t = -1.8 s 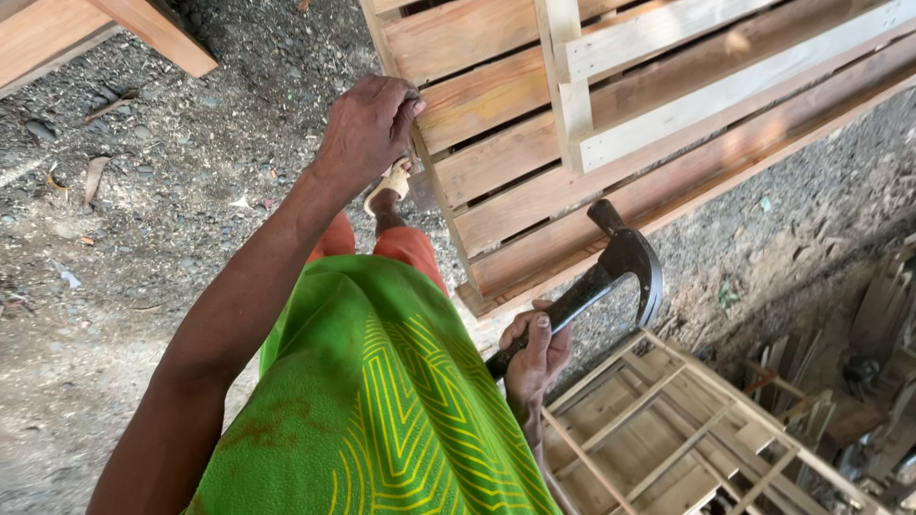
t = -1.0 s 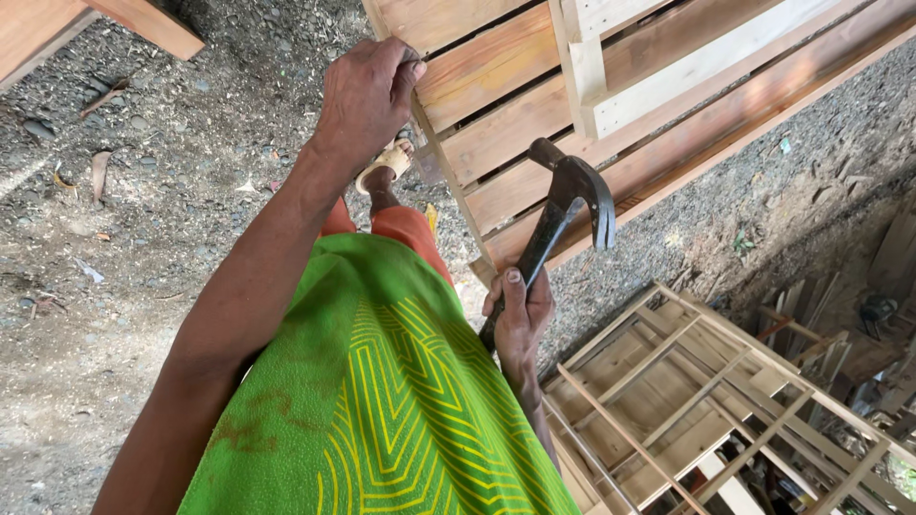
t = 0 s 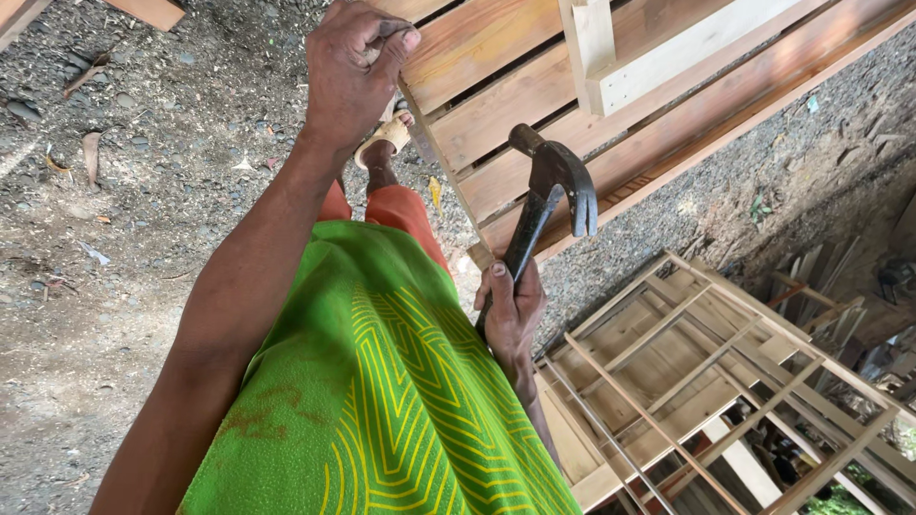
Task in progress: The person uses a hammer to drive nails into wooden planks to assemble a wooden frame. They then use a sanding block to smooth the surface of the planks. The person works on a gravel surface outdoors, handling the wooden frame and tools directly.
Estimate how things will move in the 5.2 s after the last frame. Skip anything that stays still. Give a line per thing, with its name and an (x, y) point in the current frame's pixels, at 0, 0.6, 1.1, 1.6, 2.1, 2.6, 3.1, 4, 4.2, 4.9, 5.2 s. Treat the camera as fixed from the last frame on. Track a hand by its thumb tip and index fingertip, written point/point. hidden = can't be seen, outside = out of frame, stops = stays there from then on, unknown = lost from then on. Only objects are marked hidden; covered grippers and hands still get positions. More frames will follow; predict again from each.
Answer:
black claw hammer: (531, 222) (530, 219) (519, 213) (490, 153) (473, 114) (476, 103) (471, 91) (490, 83) (485, 96) (509, 51) (543, 66)
small metal nail: (398, 29) (388, 42) (385, 36) (381, 38) (373, 30) (371, 12) outside outside outside hidden hidden
left hand: (412, 36)/(406, 39) (403, 49)/(397, 49) (401, 45)/(397, 47) (397, 52)/(389, 42) (400, 53)/(389, 38) (383, 49)/(370, 12) (428, 95)/(371, 2) stops
right hand: (500, 264)/(494, 265) (501, 263)/(495, 254) (492, 258)/(487, 250) (481, 202)/(484, 204) (469, 169)/(487, 106) (472, 152)/(499, 88) (467, 148)/(493, 82) (485, 159)/(511, 76) (483, 168)/(499, 100) (485, 150)/(505, 98) (518, 168)/(544, 87)

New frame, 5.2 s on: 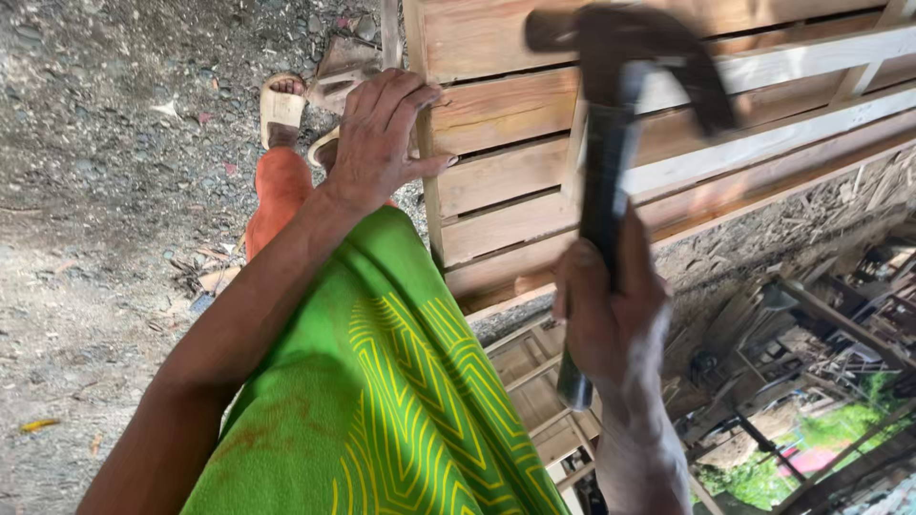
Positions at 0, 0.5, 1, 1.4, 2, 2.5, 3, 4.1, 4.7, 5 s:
black claw hammer: (603, 179) (642, 172) (676, 186) (595, 197) (610, 208) (584, 218) (528, 239) (586, 279) (574, 289) (561, 276)
left hand: (442, 169)/(429, 92) (445, 168)/(433, 96) (442, 159)/(424, 84) (446, 172)/(433, 102) (451, 164)/(439, 93) (448, 162)/(441, 90) (451, 172)/(445, 100) (444, 169)/(459, 102) (509, 125)/(512, 54) (523, 115)/(540, 47)
right hand: (580, 245)/(595, 191) (613, 237)/(610, 194) (629, 248)/(633, 204) (576, 265)/(579, 230) (558, 256)/(564, 222) (534, 253)/(544, 230) (505, 259)/(522, 233) (571, 294)/(560, 287) (563, 300)/(557, 284) (554, 284)/(545, 275)

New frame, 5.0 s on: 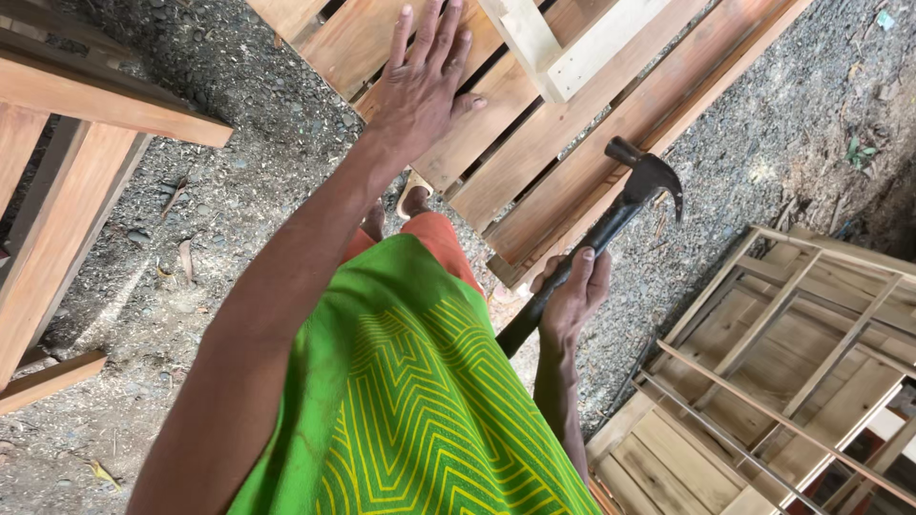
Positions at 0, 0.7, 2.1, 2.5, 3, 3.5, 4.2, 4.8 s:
left hand: (486, 98)/(467, 26) (359, 197)/(337, 136) (362, 185)/(344, 142) (453, 127)/(435, 50) (417, 171)/(404, 93) (428, 178)/(418, 99) (428, 174)/(414, 84) (471, 135)/(449, 56)
right hand: (588, 253)/(579, 245) (581, 246)/(576, 247) (573, 238)/(575, 244) (571, 234)/(573, 241) (570, 236)/(572, 243) (575, 237)/(581, 239) (567, 233)/(581, 232) (566, 236)/(576, 232)

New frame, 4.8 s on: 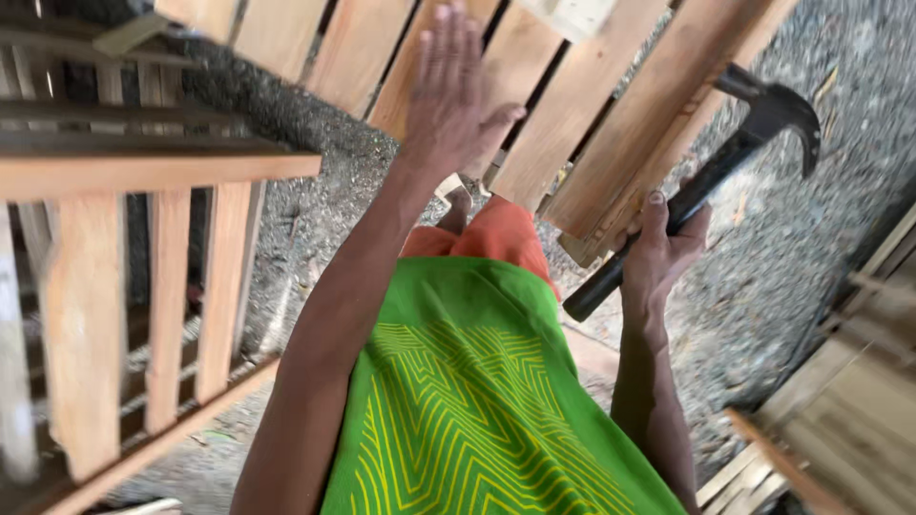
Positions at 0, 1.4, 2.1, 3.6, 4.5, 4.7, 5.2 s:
black claw hammer: (694, 193) (679, 205) (662, 188) (664, 224) (648, 219) (610, 223) (589, 224)
left hand: (512, 118)/(466, 41) (507, 205)/(476, 107) (450, 137)/(410, 65) (479, 152)/(477, 64) (457, 233)/(483, 150) (492, 215)/(517, 132) (509, 253)/(538, 183)
right hand: (653, 200)/(668, 190) (649, 212)/(657, 221) (645, 205)/(649, 217) (644, 228)/(650, 239) (634, 226)/(641, 236) (585, 248)/(620, 245) (564, 273)/(603, 271)

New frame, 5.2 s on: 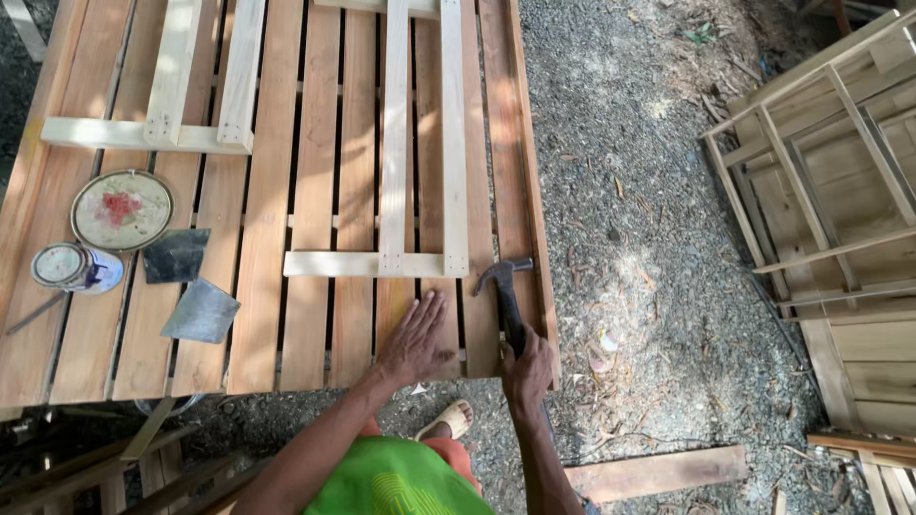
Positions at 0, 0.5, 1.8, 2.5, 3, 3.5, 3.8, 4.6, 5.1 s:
black claw hammer: (511, 315) (649, 116) stops
left hand: (457, 360)/(442, 306) (624, 395)/(616, 332) (680, 129)/(669, 113) (525, 35)/(526, 2) (521, 3)/outside unknown
right hand: (505, 350)/(526, 330) (647, 381)/(633, 333) (725, 246)/(719, 260) (736, 166)/(729, 174) (688, 144)/(685, 155) (664, 98)/(656, 107) (650, 8)/(640, 4) (676, 37)/(641, 55) (602, 65)/(603, 55)

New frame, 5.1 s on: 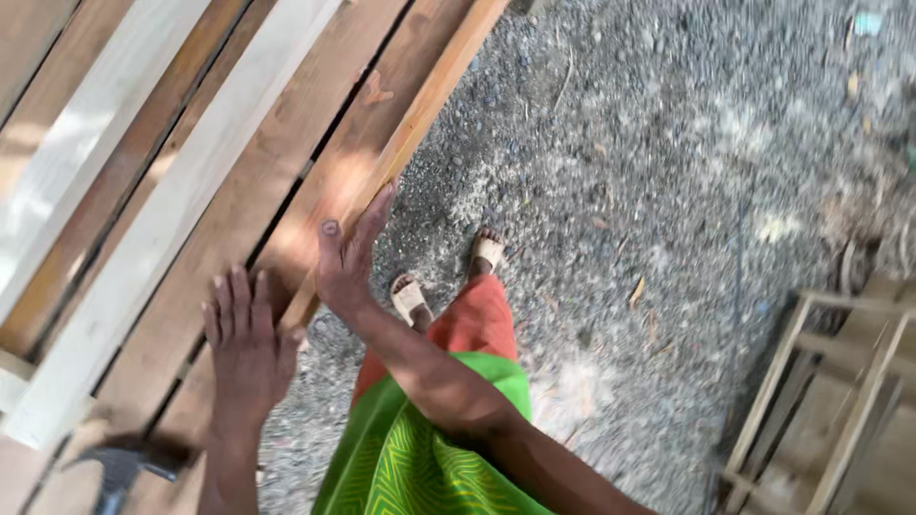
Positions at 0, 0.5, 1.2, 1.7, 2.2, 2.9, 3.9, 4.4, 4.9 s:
left hand: (296, 314)/(253, 264) (298, 318)/(250, 241) (302, 313)/(282, 227) (285, 323)/(280, 232) (303, 330)/(291, 234) (309, 307)/(286, 249) (374, 298)/(341, 218) (309, 264)/(340, 219) (348, 229)/(374, 175)
right hand: (328, 203)/(387, 170) (369, 86)/(405, 53) (396, 17)/(400, 18) (344, 146)/(423, 116) (430, 4)/outside outside outside (407, 159)/(449, 120) (435, 115)/(488, 70)

